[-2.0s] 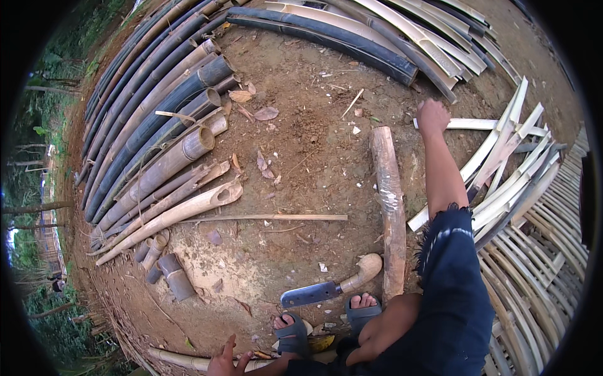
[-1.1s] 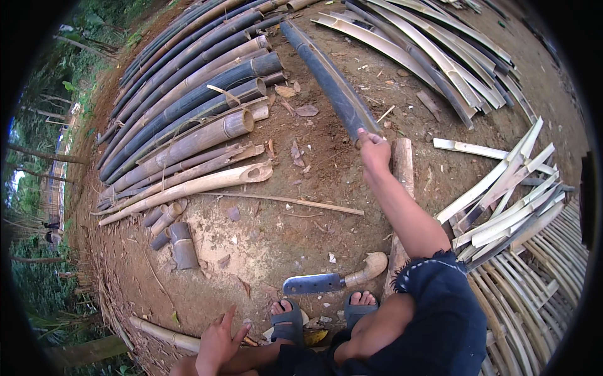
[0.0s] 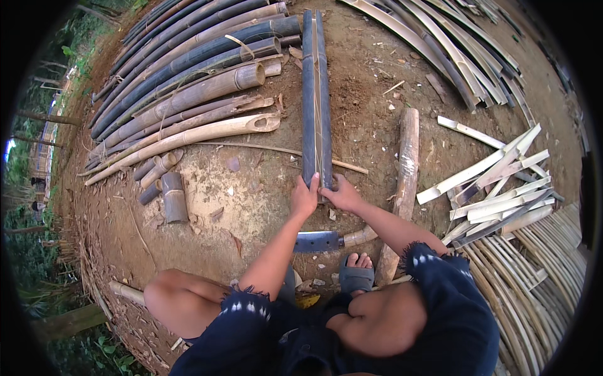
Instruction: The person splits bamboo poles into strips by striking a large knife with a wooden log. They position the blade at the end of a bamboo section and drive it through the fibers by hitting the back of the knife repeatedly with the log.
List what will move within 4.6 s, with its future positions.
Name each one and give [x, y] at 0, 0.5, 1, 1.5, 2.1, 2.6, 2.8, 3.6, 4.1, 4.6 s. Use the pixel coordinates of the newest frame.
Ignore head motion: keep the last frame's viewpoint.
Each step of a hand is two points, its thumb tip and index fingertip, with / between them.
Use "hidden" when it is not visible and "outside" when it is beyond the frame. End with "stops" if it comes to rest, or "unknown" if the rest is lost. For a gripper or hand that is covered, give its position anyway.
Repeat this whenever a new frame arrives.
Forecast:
large knife with wooden handle: [337, 241] [337, 241] [337, 241] [337, 241] [337, 241] [336, 242] [336, 243] [473, 50] [388, 160] [345, 166]
dark-skinned bamboo half: [309, 103] [312, 113] [305, 126] [278, 107] [274, 122] [286, 126] [287, 128] [285, 130] [294, 135] [284, 147]
dark-skinned bamboo half: [323, 103] [341, 107] [367, 100] [401, 70] [399, 81] stops
left hand: [317, 174]/[302, 178] [311, 176]/[310, 177] [287, 187]/[299, 188] [237, 199]/[227, 193] [227, 211]/[213, 203] [242, 218]/[233, 221] [247, 223]/[227, 217] [249, 229]/[231, 216] [243, 212]/[267, 220] [287, 226]/[285, 228]
right hand: [320, 190]/[334, 178] [351, 177]/[347, 175] [396, 160]/[391, 158] [449, 114]/[451, 116] [360, 245]/[359, 233] [361, 249]/[354, 236] [365, 253]/[357, 240] [455, 66]/[469, 76] [384, 186]/[393, 179] [329, 174]/[318, 147]

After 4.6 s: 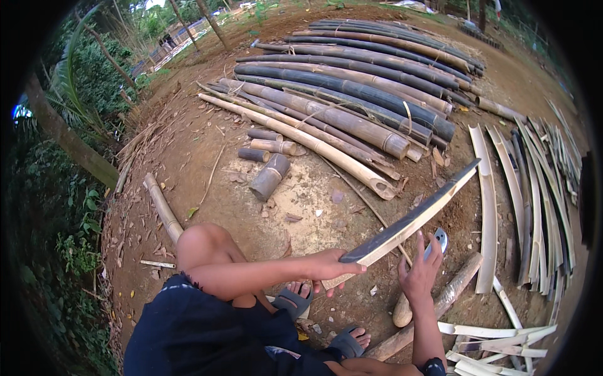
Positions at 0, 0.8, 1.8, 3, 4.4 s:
large knife with wooden handle: [429, 260] [409, 298] [416, 273] hidden hidden
dark-skinned bamboo half: [415, 219] [415, 2] outside [490, 47] [525, 32]
right hand: [407, 259]/[420, 235] [417, 22]/[420, 18] [399, 283]/[413, 287] unknown

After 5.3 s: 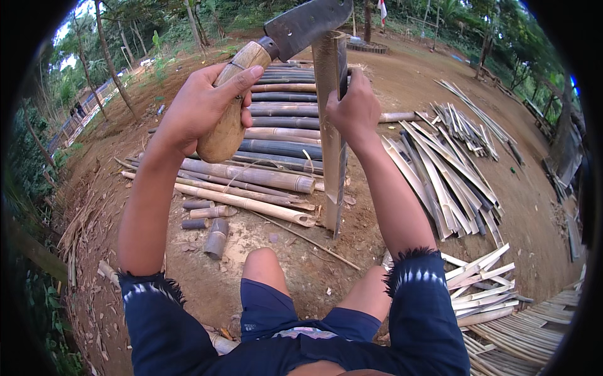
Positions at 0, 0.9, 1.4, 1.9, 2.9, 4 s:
large knife with wooden handle: [269, 48] [260, 43] [268, 41] [275, 44] [290, 47] [292, 50]
wooden log: [387, 258] [387, 258] [387, 258] [387, 258] [387, 258] [377, 281]
left hand: [262, 72]/[249, 91] [256, 60]/[245, 82] [261, 59]/[251, 80] [268, 65]/[255, 86] [294, 70]/[280, 89] [290, 90]/[278, 92]
right hand: [334, 92]/[348, 76] [324, 93]/[336, 74] [322, 93]/[334, 74] [335, 90]/[341, 76] [338, 90]/[340, 81] [357, 314]/[377, 314]

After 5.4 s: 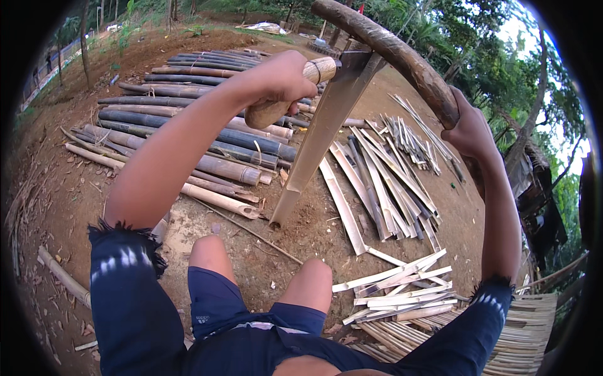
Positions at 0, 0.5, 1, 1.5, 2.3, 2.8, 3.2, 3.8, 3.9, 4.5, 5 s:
large knife with wooden handle: [335, 66] [327, 63] [314, 110] [302, 146] [293, 147] [294, 144] [301, 142] [304, 145] [302, 145] [294, 142] [301, 146]
wooden log: [422, 75] [473, 89] [423, 114] [371, 170] [361, 161] [342, 165] [347, 167] [373, 168] [373, 166] [364, 165] [354, 170]
dark-skinned bamboo half: [318, 136] [305, 139] [308, 141] [316, 135] [314, 126] [303, 148] [306, 150] [329, 127] [328, 125] [318, 130] [313, 146]
left hand: [310, 88]/[301, 89] [303, 93]/[299, 86] [287, 136]/[279, 131] [278, 166]/[275, 154] [271, 176]/[262, 162] [278, 171]/[260, 157] [274, 164]/[266, 155] [274, 156]/[269, 155] [268, 155]/[265, 156] [259, 153]/[260, 152] [276, 172]/[266, 154]
right hand: [445, 131]/[447, 89] [456, 95]/[476, 88] [425, 143]/[452, 114] [371, 195]/[390, 162] [354, 195]/[374, 165] [352, 193]/[376, 164] [355, 193]/[378, 166] [356, 200]/[379, 174] stops

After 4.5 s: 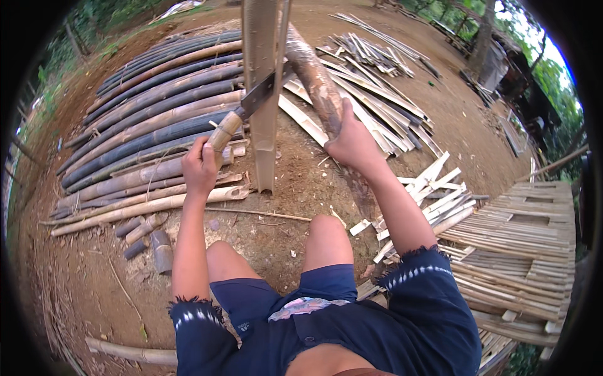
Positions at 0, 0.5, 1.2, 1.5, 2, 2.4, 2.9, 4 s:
large knife with wooden handle: [242, 111] [251, 111] [256, 109] [261, 114] [249, 122] [254, 117] [254, 115] [259, 145]
wooden log: [333, 115] [338, 119] [340, 121] [339, 124] [336, 123] [350, 123] [450, 77] [336, 157]
dark-skinned bamboo half: [264, 85] [265, 105] [271, 106] [274, 104] [272, 79] [279, 78] [282, 73] [281, 92]
left hand: [209, 143]/[212, 140] [239, 153]/[218, 140] [243, 151]/[222, 135] [254, 148]/[230, 129] [243, 148]/[226, 137] [231, 147]/[233, 132] [230, 146]/[229, 132] [240, 167]/[239, 161]
right hand: [336, 143]/[351, 101] [335, 142]/[352, 102] [335, 142]/[355, 105] [337, 147]/[355, 107] [336, 159]/[359, 117] [348, 157]/[369, 115] [399, 86]/[450, 69] [334, 173]/[347, 134]

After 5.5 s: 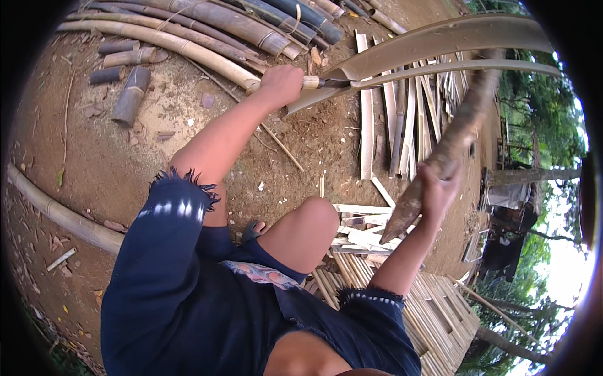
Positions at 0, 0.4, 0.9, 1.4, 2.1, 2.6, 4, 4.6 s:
large knife with wooden handle: [320, 83] [321, 94] [319, 102] [304, 95] [311, 114] [301, 131] [270, 154] [263, 140]
wooden log: [450, 150] [349, 152] [342, 145] [340, 135] [351, 162] [353, 166] [320, 179] [316, 166]
dark-skinned bamboo half: [415, 47] [406, 65] [407, 75] [407, 44] [378, 74] [354, 86] [378, 114] [338, 113]
narrow bamboo strip: hidden hidden hidden hidden hidden hidden [402, 184] [345, 220]
left hand: [294, 89]/[295, 87] [297, 95]/[298, 91] [296, 107]/[295, 104] [279, 108]/[283, 99] [287, 127]/[287, 119] [283, 148]/[282, 136] [248, 164]/[251, 158] [247, 152]/[244, 147]
right hand: [424, 168]/[458, 158] [343, 153]/[374, 142] [330, 150]/[359, 141] [327, 147]/[358, 133] [339, 169]/[369, 151] [340, 177]/[359, 158] [308, 193]/[332, 180] [292, 198]/[307, 204]

